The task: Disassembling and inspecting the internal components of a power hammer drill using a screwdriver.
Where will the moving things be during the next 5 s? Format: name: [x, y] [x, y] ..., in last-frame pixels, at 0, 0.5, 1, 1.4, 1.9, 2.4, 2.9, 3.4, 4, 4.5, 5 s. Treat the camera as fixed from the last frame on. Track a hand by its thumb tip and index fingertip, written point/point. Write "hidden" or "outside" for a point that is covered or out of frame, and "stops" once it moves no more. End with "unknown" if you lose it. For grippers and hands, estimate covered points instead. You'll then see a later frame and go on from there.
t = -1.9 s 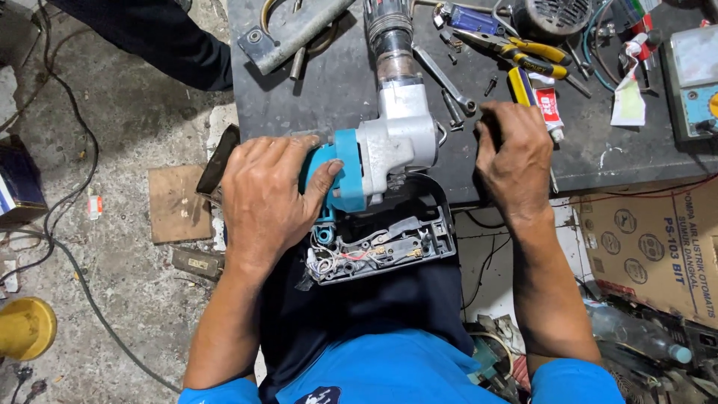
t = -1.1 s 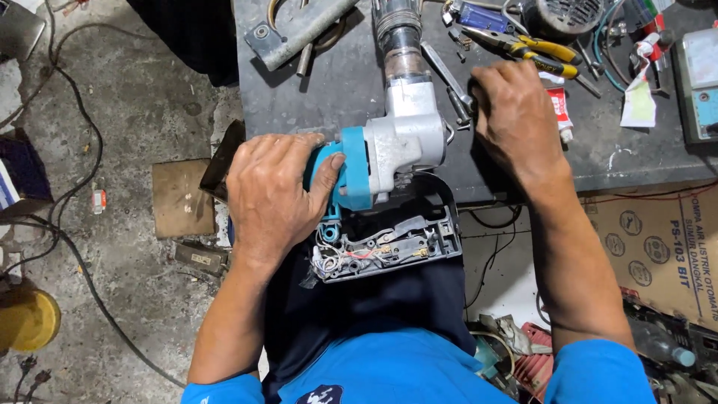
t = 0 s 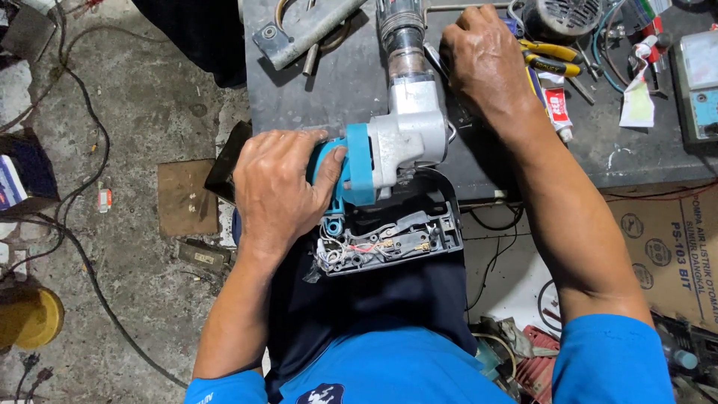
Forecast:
silver offset ring wrench: [435, 59] [435, 59] [435, 59] [454, 88] stops
yellow-handled screwdriver: [536, 90] [536, 90] [536, 90] [536, 90] [535, 91] [564, 92] [569, 82] [565, 76] [560, 68] stops
yellow and black long-nose pliers: [541, 55] [541, 55] [541, 55] [541, 55] [541, 55] [541, 55] [541, 55] [539, 35] [591, 33] [591, 55] [591, 55]
blue plastic lighter: [510, 27] [510, 27] [510, 27] [510, 27] [510, 27] [510, 27] [510, 27] [510, 27] [510, 27] [487, 23] [485, 23]
right hand: [466, 43]/[458, 43] [449, 81]/[454, 65] [455, 132]/[485, 107] [470, 114]/[490, 109] [534, 126]/[528, 96] [561, 107]/[571, 98] [542, 68]/[575, 69] [546, 45]/[553, 35] [574, 52]/[607, 24] [502, 52]/[497, 17] [498, 67]/[499, 47]

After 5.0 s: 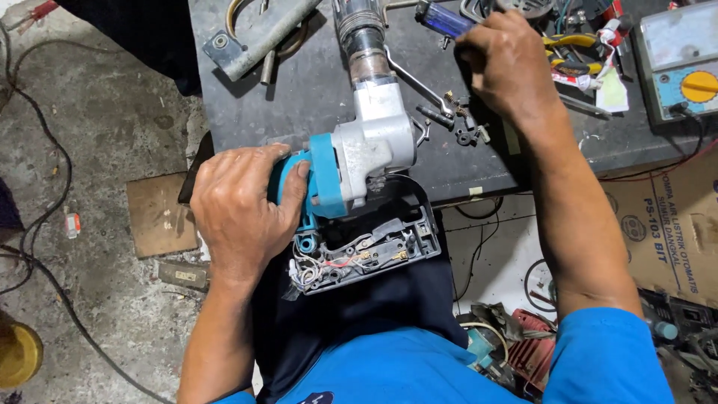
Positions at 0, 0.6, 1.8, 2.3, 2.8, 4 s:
left hand: [306, 159]/[286, 152] [302, 160]/[285, 153] [277, 154]/[285, 150] [276, 153]/[283, 148] [276, 154]/[281, 151] [277, 162]/[280, 156]
right hand: [465, 61]/[464, 41] [468, 40]/[468, 25] [477, 104]/[479, 85] [464, 105]/[465, 94] [480, 95]/[491, 89] [482, 103]/[488, 91]

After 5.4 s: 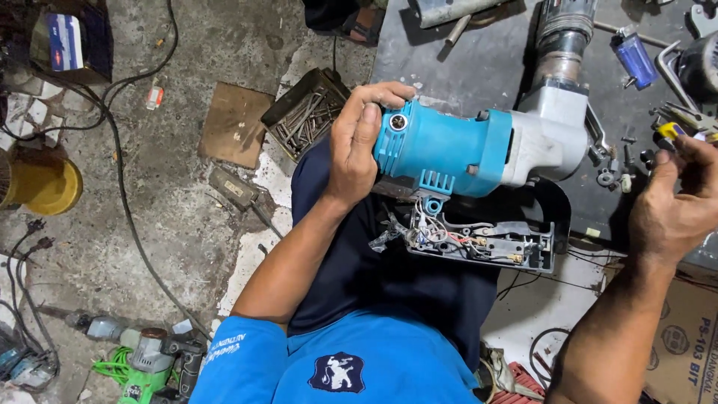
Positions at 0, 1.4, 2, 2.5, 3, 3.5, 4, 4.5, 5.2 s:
teal and silver hammer drill: [521, 146] [512, 124] [517, 129] [519, 133] [518, 132] [521, 132] [518, 131] [516, 129] [517, 135]
left hand: [371, 108]/[400, 105] [369, 102]/[394, 99] [369, 104]/[397, 95] [371, 107]/[398, 96] [384, 121]/[401, 109] [383, 119]/[397, 114] [363, 107]/[382, 84] [364, 104]/[388, 91] [357, 106]/[368, 89]
right hand: [668, 158]/[678, 142] [405, 114]/[394, 117] [417, 116]/[420, 124] [411, 125]/[401, 125] [415, 108]/[402, 103] [403, 113]/[395, 108] [408, 113]/[400, 110] [400, 117]/[395, 110] [399, 127]/[384, 124]

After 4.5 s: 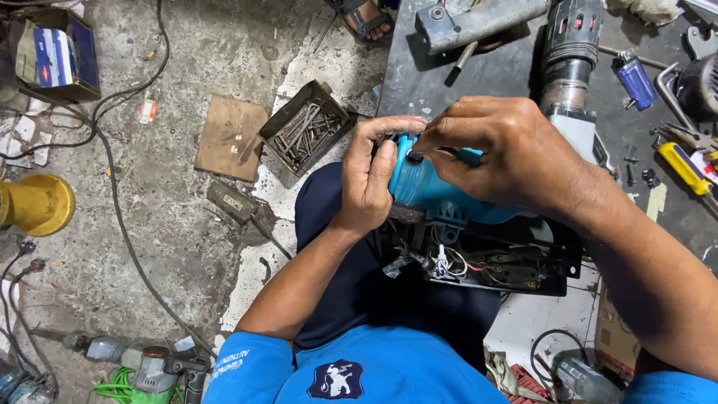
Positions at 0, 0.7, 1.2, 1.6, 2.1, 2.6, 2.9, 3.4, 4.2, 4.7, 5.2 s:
teal and silver hammer drill: [541, 169] [539, 171] [540, 173] [541, 167] [541, 164] [540, 165] [538, 164] [538, 163] [532, 147] [534, 151] [551, 174]
left hand: [388, 143]/[410, 127] [375, 139]/[387, 123] [383, 149]/[402, 150] [383, 150]/[402, 149] [384, 152]/[403, 150] [384, 150]/[403, 150] [385, 150]/[404, 150] [385, 149]/[404, 151] [387, 145]/[396, 140] [386, 145]/[397, 141] [427, 161]/[427, 148]
right hand: [422, 153]/[417, 147] [420, 162]/[405, 157] [422, 161]/[409, 155] [425, 160]/[413, 158] [429, 160]/[411, 157] [433, 162]/[409, 154] [451, 152]/[413, 153] [451, 155]/[414, 156] [425, 157]/[412, 150] [415, 151]/[416, 147] [537, 121]/[531, 107]

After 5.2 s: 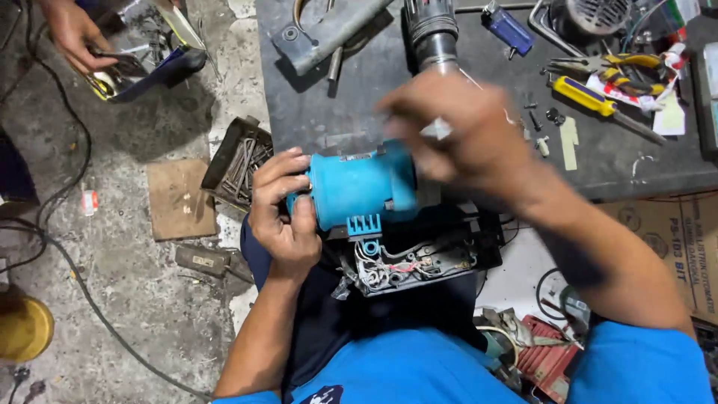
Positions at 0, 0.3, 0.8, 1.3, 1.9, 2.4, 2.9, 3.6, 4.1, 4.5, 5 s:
teal and silver hammer drill: [426, 168] [431, 165] [434, 168] [421, 174] [418, 167] [403, 150] [386, 145] [380, 142] [381, 142] [388, 145] [393, 154]
left hand: [302, 199]/[305, 183] [304, 191]/[309, 183] [302, 193]/[313, 177] [285, 198]/[302, 186] [309, 195]/[299, 196] [292, 179]/[291, 195] [285, 184]/[286, 184] [277, 179]/[276, 173] [264, 172]/[265, 171] [264, 176]/[270, 173] [283, 183]/[276, 184]
right hand: [395, 122]/[382, 111] [590, 88]/[566, 77] [572, 137]/[556, 112] [556, 95]/[547, 87] [360, 158]/[341, 162] [351, 166]/[329, 179] [349, 165]/[331, 179] [351, 167]/[331, 179] [354, 176]/[320, 175] [376, 174]/[314, 178] [356, 167]/[316, 171]

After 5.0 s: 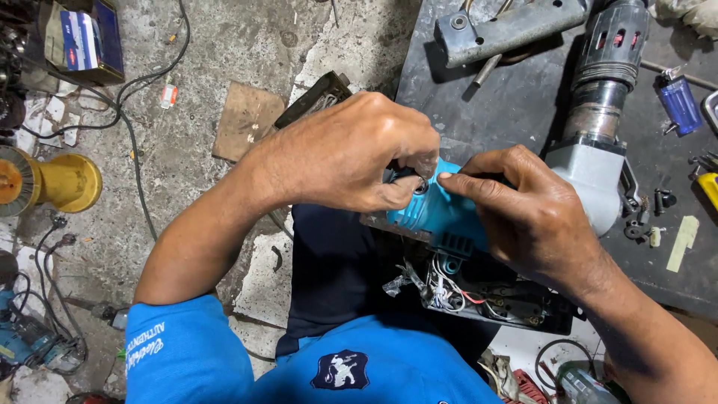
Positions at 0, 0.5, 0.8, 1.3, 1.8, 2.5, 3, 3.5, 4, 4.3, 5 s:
teal and silver hammer drill: [543, 195] [545, 208] [541, 216] [541, 223] [541, 225] [540, 229] [544, 219] [543, 215] stops
left hand: [416, 177]/[410, 175] [425, 186]/[431, 185] [428, 190]/[427, 189] [423, 189]/[432, 199] [414, 188]/[429, 196] [402, 197]/[421, 189] [424, 189]/[423, 185] [418, 187]/[422, 181] [409, 193]/[416, 171] [410, 197]/[412, 188] [407, 194]/[411, 188]
right hand: [482, 186]/[445, 176] [490, 187]/[449, 186] [483, 181]/[448, 179] [484, 181]/[451, 180] [484, 185]/[453, 179] [463, 187]/[450, 186] [459, 190]/[445, 191] [439, 196]/[438, 196] [428, 193]/[433, 189] [429, 189]/[439, 189] [426, 185]/[423, 187]

